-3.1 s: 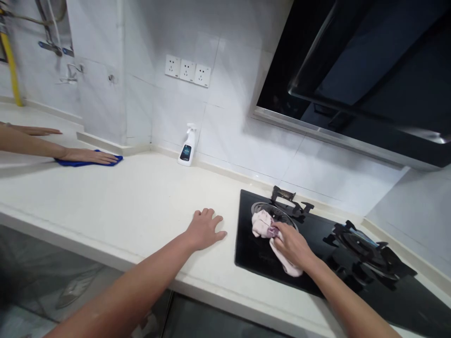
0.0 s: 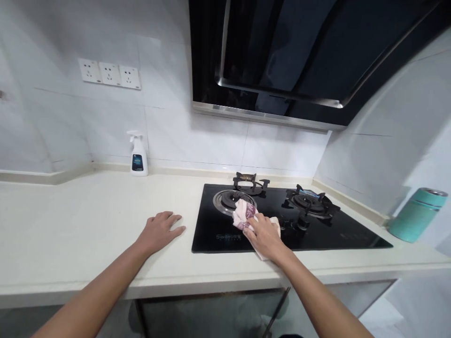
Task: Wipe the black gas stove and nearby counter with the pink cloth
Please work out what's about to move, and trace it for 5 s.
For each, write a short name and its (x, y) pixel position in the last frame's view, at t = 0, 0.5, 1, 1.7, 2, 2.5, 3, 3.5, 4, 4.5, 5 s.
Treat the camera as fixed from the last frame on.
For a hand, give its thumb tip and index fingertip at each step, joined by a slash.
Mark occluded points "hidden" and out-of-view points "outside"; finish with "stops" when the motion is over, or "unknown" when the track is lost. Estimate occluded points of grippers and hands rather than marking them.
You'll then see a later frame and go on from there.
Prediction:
pink cloth with purple stripe: (252, 223) (308, 249) (274, 241) (225, 230) (204, 245) (325, 258) (364, 254) (297, 240) (326, 231) (308, 218) (278, 205)
left hand: (182, 227)/(181, 219) (183, 226)/(180, 219) (183, 226)/(181, 219) (184, 228)/(181, 221) (181, 227)/(181, 221) (181, 226)/(180, 220) (181, 225)/(180, 220) (208, 236)/(208, 221) (230, 264)/(232, 245) stops
right hand: (247, 227)/(248, 225) (314, 251)/(317, 254) unknown

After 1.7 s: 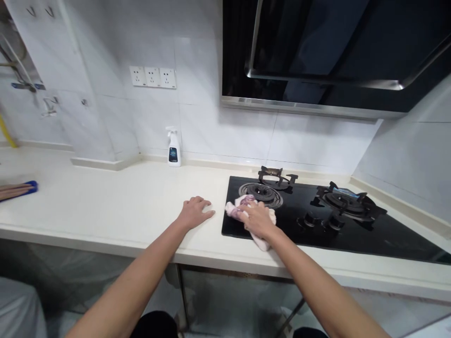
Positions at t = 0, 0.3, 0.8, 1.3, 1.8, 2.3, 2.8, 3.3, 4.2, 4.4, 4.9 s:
pink cloth with purple stripe: (250, 218) (232, 228) (360, 260) (414, 262) (327, 237) (363, 233) (341, 217) (306, 200) (262, 229) (265, 223) (267, 227)
left hand: (213, 212)/(210, 206) (210, 211)/(210, 206) (211, 210)/(209, 205) (211, 209)/(209, 205) (235, 220)/(234, 208) (255, 248)/(257, 232) (254, 248)/(256, 231) (253, 248)/(257, 232) (255, 246)/(253, 219) (255, 233)/(251, 216) (294, 240)/(287, 223)
right hand: (240, 212)/(237, 211) (224, 238)/(226, 236) (355, 258)/(353, 259) (402, 236)/(398, 238) (324, 240)/(323, 241) (369, 234)/(361, 229) (330, 208)/(327, 205) (310, 205)/(304, 203) (271, 227)/(259, 216) (295, 222)/(287, 216) (302, 229)/(296, 221)

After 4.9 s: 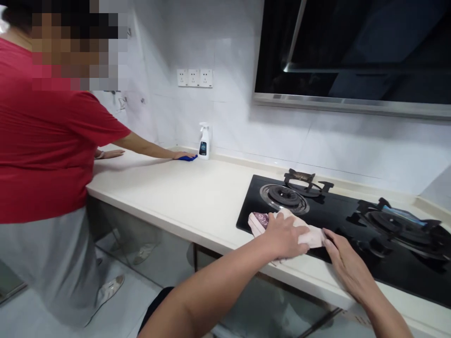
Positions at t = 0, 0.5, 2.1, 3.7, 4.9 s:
pink cloth with purple stripe: (285, 230) (231, 223) (236, 245) (225, 190) (215, 233)
left hand: (315, 249)/(310, 231) (244, 229)/(243, 216) (258, 262)/(251, 240) (238, 184)/(236, 181) (232, 239)/(236, 228)
right hand: (327, 241)/(322, 231) (323, 254)/(318, 244) (338, 254)/(327, 250) (306, 258)/(311, 243) (306, 251)/(311, 240)

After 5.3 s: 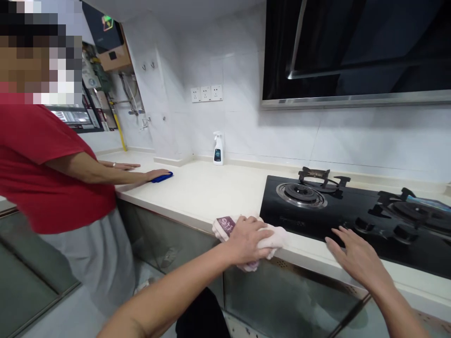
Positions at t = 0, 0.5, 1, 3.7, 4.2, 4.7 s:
pink cloth with purple stripe: (248, 239) (285, 250) (215, 226) (233, 216) (201, 197) (252, 229)
left hand: (271, 252)/(273, 236) (303, 268)/(305, 247) (224, 236)/(223, 217) (234, 209)/(237, 209) (207, 191)/(205, 190) (255, 235)/(255, 229)

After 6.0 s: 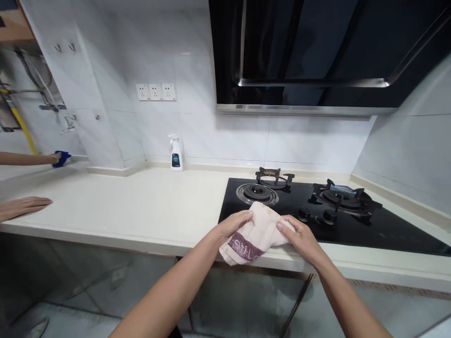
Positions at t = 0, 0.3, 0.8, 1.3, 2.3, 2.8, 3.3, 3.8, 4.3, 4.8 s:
pink cloth with purple stripe: (255, 233) (257, 227) (258, 222) (244, 229) (245, 230) (245, 231) (235, 230) (272, 228) (340, 246) (214, 236)
left hand: (257, 215)/(260, 219) (255, 217)/(253, 212) (246, 200)/(249, 196) (213, 213)/(215, 210) (209, 221)/(212, 220) (209, 221)/(212, 220) (209, 220)/(210, 219) (209, 219)/(209, 219) (211, 220)/(211, 220) (206, 214)/(206, 214)
right hand: (278, 225)/(274, 224) (280, 218)/(279, 215) (279, 202)/(278, 196) (270, 214)/(266, 212) (271, 213)/(273, 218) (268, 217)/(270, 223) (206, 234)/(216, 214) (266, 218)/(266, 214) (345, 237)/(344, 234) (203, 233)/(207, 223)

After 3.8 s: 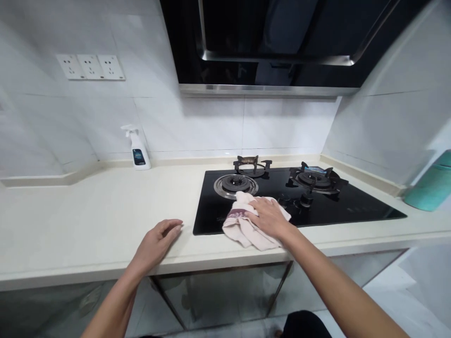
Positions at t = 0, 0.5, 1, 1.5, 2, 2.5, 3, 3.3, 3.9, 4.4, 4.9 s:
pink cloth with purple stripe: (254, 223) (317, 229) (189, 247) (266, 240) (387, 237) (366, 207) (332, 217) (331, 235) (287, 196) (301, 215) (446, 269)
left hand: (181, 227)/(183, 225) (184, 228)/(185, 226) (176, 222)/(179, 221) (182, 225)/(182, 223) (210, 229)/(209, 220) (218, 235)/(219, 222) (221, 235)/(221, 222) stops
right hand: (246, 214)/(246, 208) (321, 221)/(319, 217) (173, 248)/(179, 232) (256, 256)/(260, 235) (380, 225)/(391, 224) (347, 194)/(352, 194) (319, 207)/(318, 204) (321, 232)/(317, 228) (287, 184)/(290, 183) (300, 219)/(295, 200) (447, 270)/(423, 250)

